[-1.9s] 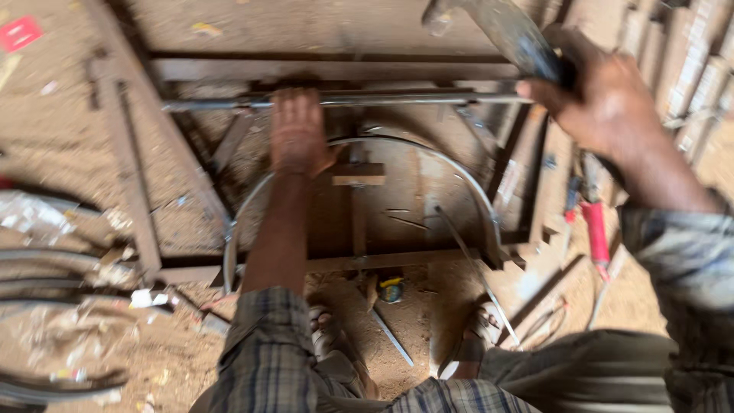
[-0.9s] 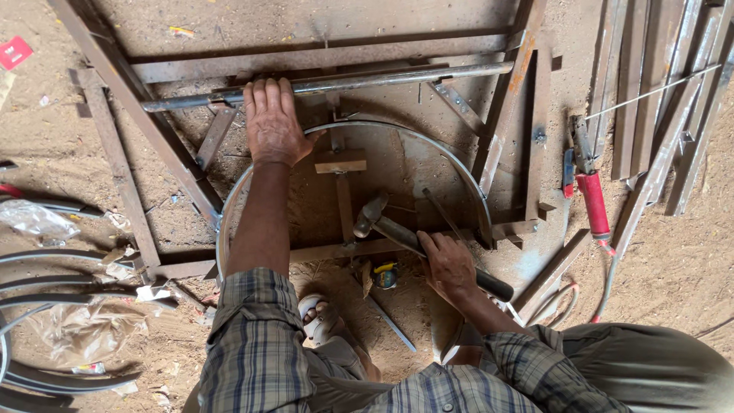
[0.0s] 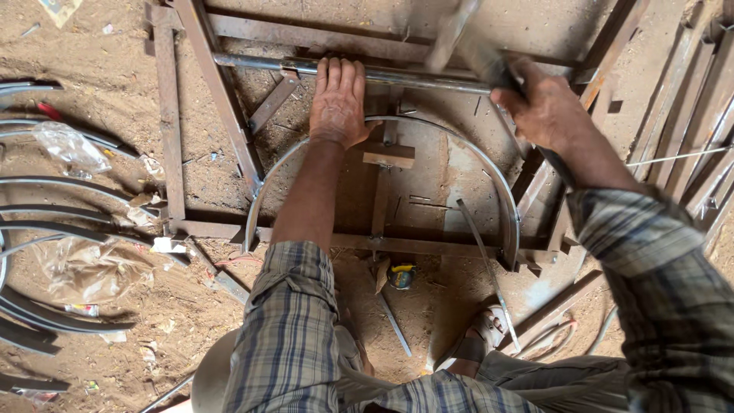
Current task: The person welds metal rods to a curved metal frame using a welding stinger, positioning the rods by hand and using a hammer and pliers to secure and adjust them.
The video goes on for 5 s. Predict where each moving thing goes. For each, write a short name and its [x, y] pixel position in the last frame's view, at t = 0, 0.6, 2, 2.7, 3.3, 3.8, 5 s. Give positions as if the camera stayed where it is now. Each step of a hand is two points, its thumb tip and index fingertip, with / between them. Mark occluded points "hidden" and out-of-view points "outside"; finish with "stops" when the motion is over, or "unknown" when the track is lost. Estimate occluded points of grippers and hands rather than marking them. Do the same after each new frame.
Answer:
metal hammer with dark handle: [499, 78] [476, 182] [443, 249] stops
red and blue welding electrode holder: [576, 218] [576, 218] [705, 201] outside [646, 329] [643, 320] [661, 333]
left hand: [376, 125]/[354, 57] [379, 124]/[356, 57] [370, 122]/[353, 48] [356, 100]/[345, 49] [359, 104]/[346, 52] [360, 108]/[346, 54] [359, 111]/[347, 52]
right hand: [494, 95]/[506, 63] [464, 198]/[484, 172] [634, 233]/[649, 222] [575, 296]/[584, 303] [541, 298]/[554, 289] [540, 297]/[551, 289] [546, 297]/[558, 288]

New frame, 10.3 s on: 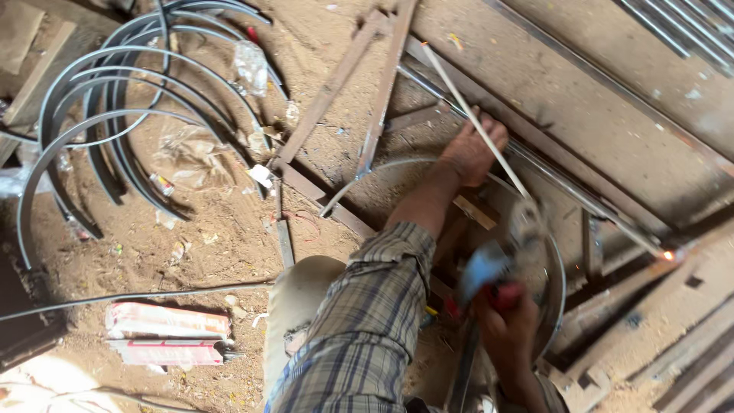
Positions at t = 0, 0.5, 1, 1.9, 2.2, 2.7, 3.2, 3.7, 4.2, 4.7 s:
red and blue welding electrode holder: [508, 275] [479, 225] [475, 222] stops
left hand: [479, 168]/[503, 133] [494, 163]/[505, 122] [494, 163]/[506, 124] [489, 147]/[504, 121] stops
right hand: [482, 295]/[493, 290] [453, 246]/[458, 244] [448, 242]/[454, 240] [445, 241]/[451, 234] [445, 242]/[451, 235] [447, 243]/[452, 241] [446, 239]/[451, 236] [448, 241]/[454, 240] [447, 239]/[449, 237] [446, 242]/[450, 234]

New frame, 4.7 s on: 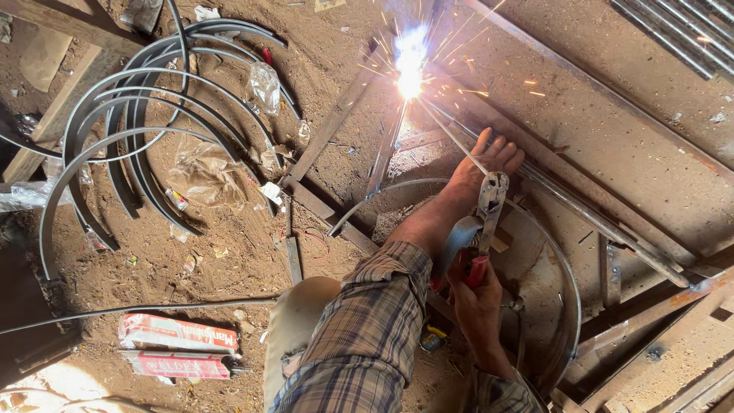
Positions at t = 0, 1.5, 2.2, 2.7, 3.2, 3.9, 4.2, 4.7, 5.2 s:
red and blue welding electrode holder: [482, 248] [484, 247] outside outside [623, 402] [627, 405] [623, 408] [624, 408] outside
left hand: [502, 178]/[518, 152] [509, 180]/[520, 153] [503, 195]/[522, 142] [506, 161]/[520, 136] stops
right hand: [452, 267]/[456, 259] [455, 268]/[459, 263] outside [621, 412]/outside [591, 403]/outside [594, 403]/outside [596, 404]/outside [591, 404]/outside [597, 408]/outside

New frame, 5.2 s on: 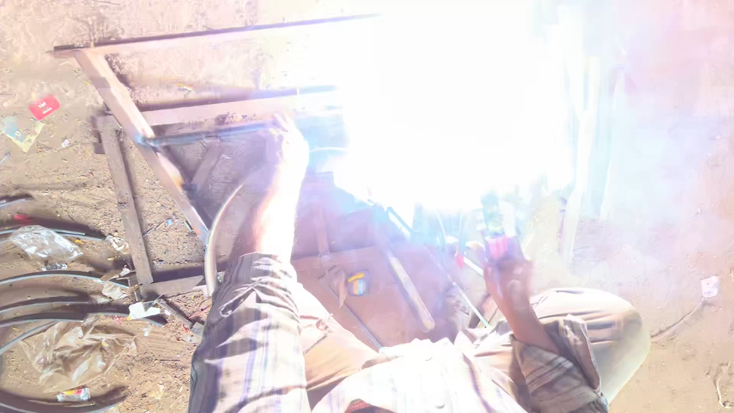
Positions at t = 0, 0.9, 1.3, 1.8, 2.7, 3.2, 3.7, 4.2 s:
red and blue welding electrode holder: [494, 229] [494, 227] [499, 227] [497, 225] [497, 226] [503, 227] [533, 209] [525, 177]
left hand: [295, 143]/[285, 114] [295, 143]/[285, 115] [295, 146]/[285, 116] [294, 142]/[285, 115] [294, 143]/[285, 115] [293, 148]/[284, 116] [298, 138]/[288, 114] [310, 141]/[308, 109]
right hand: [477, 245]/[493, 241] [473, 246]/[492, 241] [478, 243]/[493, 238] [475, 243]/[490, 240] [474, 244]/[489, 237] [481, 242]/[491, 237] [500, 233]/[513, 223] [501, 207]/[517, 195]

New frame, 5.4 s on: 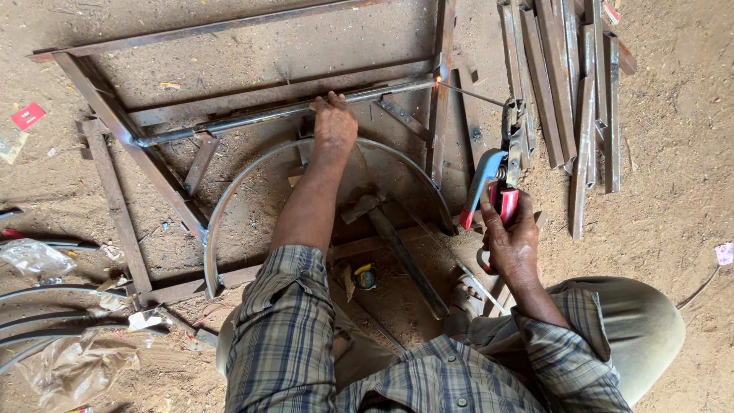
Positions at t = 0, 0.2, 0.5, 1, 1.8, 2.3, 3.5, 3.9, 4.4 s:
red and blue welding electrode holder: [510, 184] [513, 183] [535, 181] [513, 192] [504, 192] stops
right hand: [487, 207]/[502, 195] [487, 207]/[502, 196] [505, 205]/[515, 197] [489, 210]/[507, 199] stops

